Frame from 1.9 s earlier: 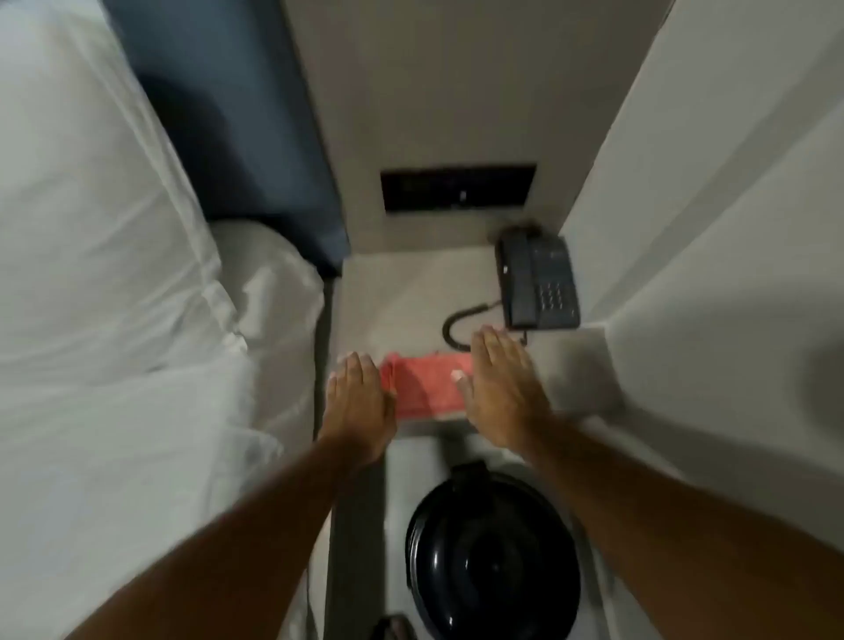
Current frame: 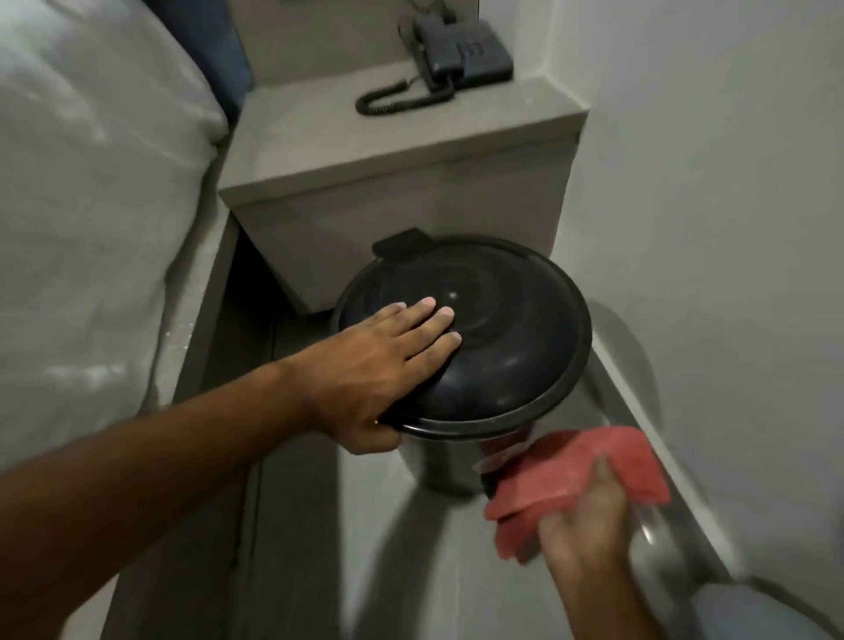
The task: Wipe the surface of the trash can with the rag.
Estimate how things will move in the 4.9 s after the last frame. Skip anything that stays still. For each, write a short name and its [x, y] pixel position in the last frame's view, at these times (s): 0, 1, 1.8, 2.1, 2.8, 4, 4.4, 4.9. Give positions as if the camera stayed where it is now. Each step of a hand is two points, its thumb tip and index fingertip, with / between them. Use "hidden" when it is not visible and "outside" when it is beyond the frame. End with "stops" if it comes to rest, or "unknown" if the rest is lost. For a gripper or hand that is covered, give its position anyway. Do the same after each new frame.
red rag: [574, 478] [536, 345] [492, 426] [480, 285] [556, 289] [518, 404] [567, 400] [568, 388]
black pedal trash can: [459, 363] [497, 335] [517, 334] [516, 344] [494, 350] [469, 406] [485, 422] [492, 431]
left hand: [397, 425]/[445, 331] [550, 210]/[516, 205] [579, 209]/[540, 213] [577, 208]/[543, 202] [530, 224]/[490, 205] [550, 292]/[439, 281] [502, 387]/[463, 298] [451, 381]/[428, 302]
right hand: [597, 449]/[555, 454] [474, 397]/[495, 322] [494, 495]/[452, 435] [442, 349]/[439, 299] [531, 288]/[567, 245] [474, 446]/[522, 361] [553, 408]/[569, 379] [513, 380]/[536, 333]

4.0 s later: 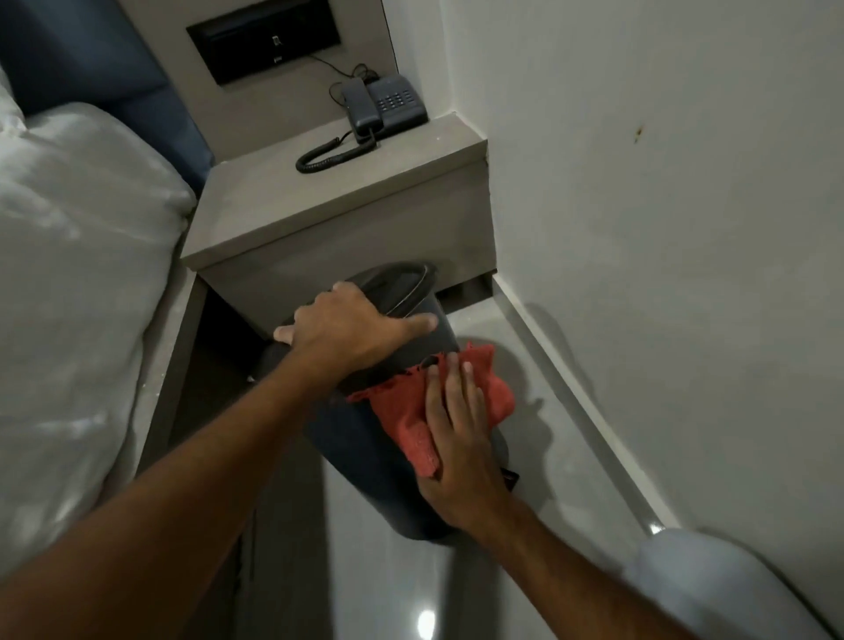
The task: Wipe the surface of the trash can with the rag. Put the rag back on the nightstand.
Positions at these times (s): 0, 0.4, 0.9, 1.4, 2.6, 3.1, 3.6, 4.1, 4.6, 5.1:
red rag: [435, 402] [485, 393] [467, 382] [428, 356] [451, 391] [431, 484] [423, 495] [473, 334] outside outside
black pedal trash can: [389, 409] [387, 420] [391, 429] [357, 437] [352, 401] [365, 395] [369, 393] [367, 379] [376, 383] [376, 383]
left hand: [434, 304]/[359, 308] [397, 389]/[370, 320] [353, 389]/[334, 328] [290, 410]/[291, 332] [304, 440]/[307, 343] [330, 408]/[325, 321] [356, 435]/[332, 343] [378, 463]/[347, 391] outside outside
right hand: [402, 444]/[434, 365] [468, 402]/[490, 375] [415, 381]/[438, 340] [386, 328]/[389, 327] [424, 392]/[408, 403] [449, 417]/[437, 439] [455, 431]/[428, 432] [501, 281]/[456, 296] outside outside

